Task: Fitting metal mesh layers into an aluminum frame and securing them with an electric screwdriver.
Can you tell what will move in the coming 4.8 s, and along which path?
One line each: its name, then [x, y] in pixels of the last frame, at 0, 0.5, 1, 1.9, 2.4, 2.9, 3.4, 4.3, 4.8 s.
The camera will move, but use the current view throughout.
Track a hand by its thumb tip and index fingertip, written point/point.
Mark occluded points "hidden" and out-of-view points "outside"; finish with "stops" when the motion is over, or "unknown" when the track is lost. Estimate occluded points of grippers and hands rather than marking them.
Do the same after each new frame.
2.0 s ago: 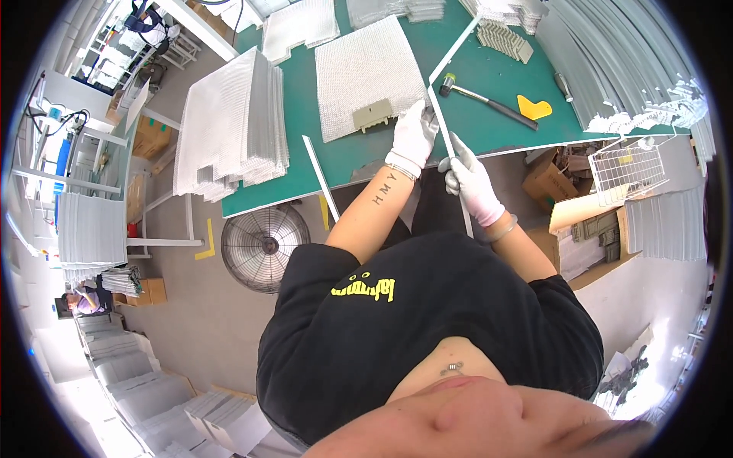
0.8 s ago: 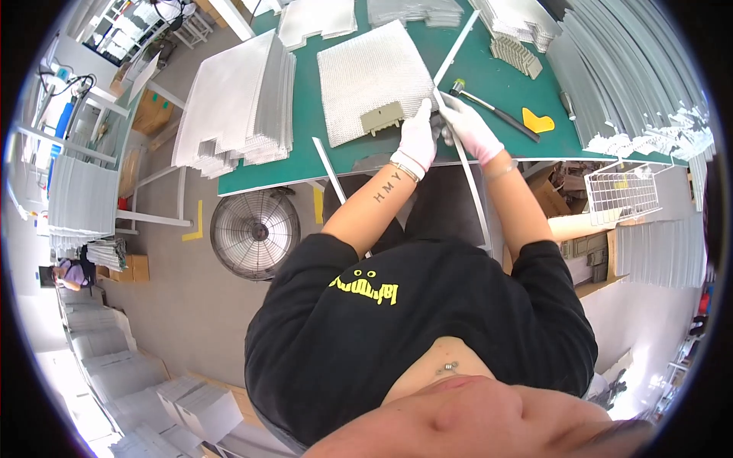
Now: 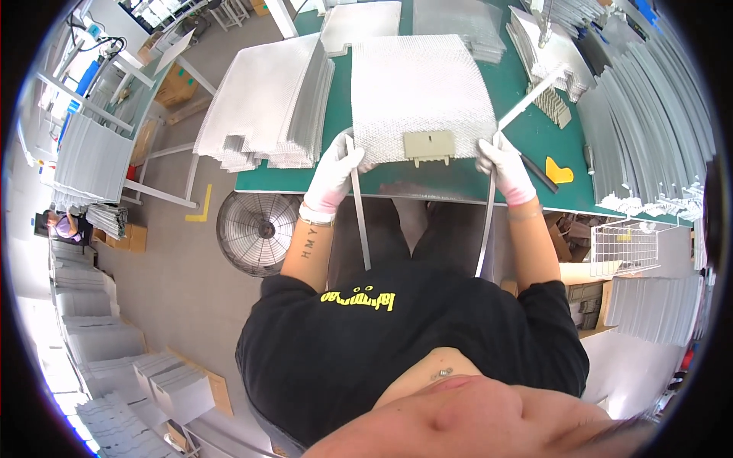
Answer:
metal mesh panel with latch: [420, 97] [422, 63] [378, 13] [438, 42] [437, 75] [433, 105] [456, 229] [454, 169] [442, 244]
aluminum frame: [493, 189] [495, 196] [495, 170] [514, 128] [522, 120] [518, 122] [523, 189] [521, 140] [516, 203]
left hand: [362, 150]/[365, 129] [359, 163]/[353, 135] [289, 136]/[281, 109] [373, 128]/[369, 116] [365, 99]/[363, 86] [339, 100]/[340, 74] [343, 251]/[404, 236] [346, 191]/[368, 181] [371, 198]/[387, 180]
right hand: [480, 140]/[491, 146] [487, 149]/[484, 142] [488, 116]/[483, 105] [480, 143]/[482, 130] [511, 101]/[509, 86] [536, 77]/[525, 64] [562, 263]/[548, 237] [550, 173]/[541, 172] [538, 270]/[536, 257]

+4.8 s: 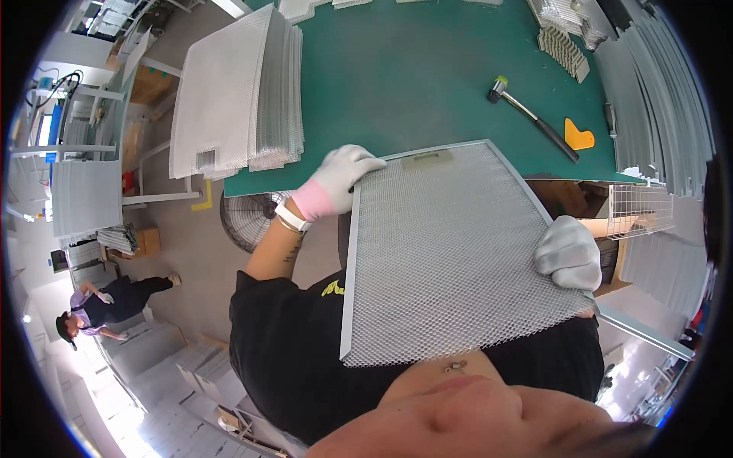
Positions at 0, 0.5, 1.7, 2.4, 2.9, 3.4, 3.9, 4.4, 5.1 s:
metal mesh panel with latch: [449, 254] [450, 257] [462, 225] [459, 249] [460, 250] [454, 247] [431, 131] [431, 98] [418, 73]
aluminum frame: [535, 203] [535, 203] [547, 167] [540, 197] [543, 199] [538, 194] [562, 141] [555, 111] [534, 89]
left hand: [369, 186]/[385, 163] [466, 163]/[479, 149] [354, 288]/[355, 271] [390, 203]/[408, 168] [390, 193]/[408, 166] [369, 173]/[382, 152] [295, 137]/[286, 126] [282, 104]/[280, 91] [264, 68]/[266, 54]
right hand: [551, 297]/[551, 277] [550, 289]/[557, 283] [606, 253]/[585, 228] [564, 284]/[560, 269] [568, 278]/[564, 267] [553, 265]/[559, 256] [571, 125]/[581, 91] [563, 71]/[593, 9] [510, 93]/[515, 67]

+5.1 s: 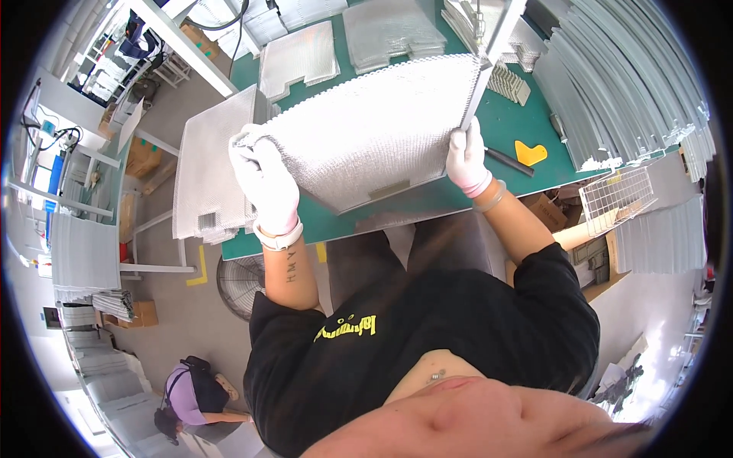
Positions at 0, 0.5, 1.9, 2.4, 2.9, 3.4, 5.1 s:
metal mesh panel with latch: [372, 132] [373, 125] [395, 142] [397, 158] [368, 164] [368, 154] [373, 126]
aluminum frame: [465, 120] [463, 111] [477, 134] [486, 162] [474, 164] [461, 159] [376, 95]
mallet with black handle: [498, 156] [498, 156] [498, 156] [498, 156] [498, 156] [498, 156] [616, 124]
left hand: [257, 139]/[258, 128] [248, 142]/[250, 128] [286, 154]/[278, 143] [292, 149]/[278, 133] [286, 137]/[235, 126] [295, 125]/[260, 112] [496, 126]/[487, 81]
right hand: [453, 131]/[453, 109] [457, 96]/[453, 91] [469, 102]/[456, 60] [452, 113]/[402, 102] [418, 121]/[360, 101] [422, 103]/[366, 89] [625, 167]/[623, 122]

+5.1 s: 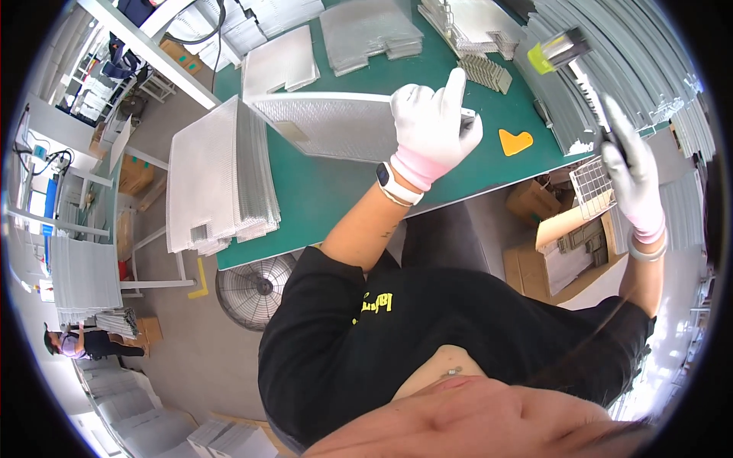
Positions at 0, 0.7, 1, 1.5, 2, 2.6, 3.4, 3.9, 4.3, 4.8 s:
metal mesh panel with latch: [349, 128] [350, 126] [350, 125] [340, 142] [346, 126] [344, 126] [328, 127] [369, 180] [393, 208] [452, 235]
aluminum frame: [349, 97] [351, 91] [351, 91] [339, 124] [344, 95] [327, 87] [297, 88] [312, 191] [368, 156] [452, 215]
mallet with black handle: [594, 103] [565, 101] [525, 118] [485, 152] stops
orange electric screwdriver with gray screw feeder: hidden hidden hidden hidden [464, 28] [444, 21] [428, 41] [456, 28] [434, 25] [426, 88]
left hand: [474, 117]/[459, 73] [476, 114]/[464, 71] [473, 113]/[462, 69] [470, 142]/[460, 126] [472, 114]/[458, 112] [474, 117]/[462, 115] [470, 117]/[462, 109] [402, 260]/[393, 254] [355, 201]/[341, 178] [431, 217]/[423, 203]
right hand: [610, 146]/[604, 101] [579, 151]/[571, 110] [547, 161]/[536, 122] outside unknown

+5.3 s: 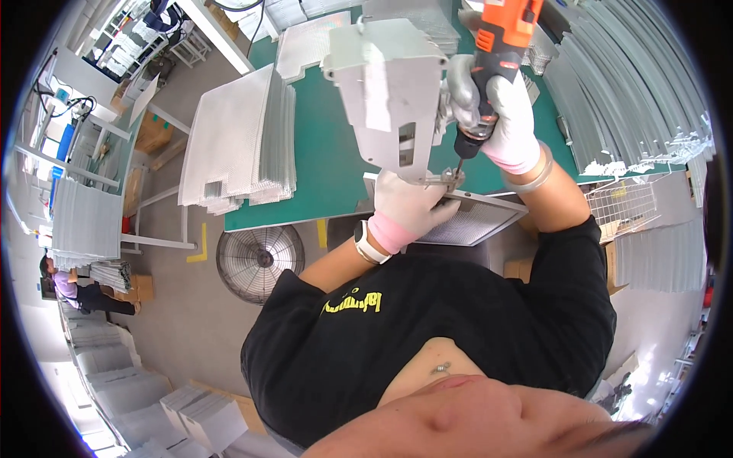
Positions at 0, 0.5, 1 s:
metal mesh panel with latch: [467, 221] [470, 231] [443, 207]
aluminum frame: [472, 197] [485, 209] [450, 165]
orange electric screwdriver with gray screw feeder: [452, 86] [481, 100] [486, 2]
left hand: [452, 200]/[443, 185] [457, 209]/[461, 182] [438, 175]/[429, 160]
right hand: [500, 76]/[461, 18] [516, 113]/[455, 46] outside

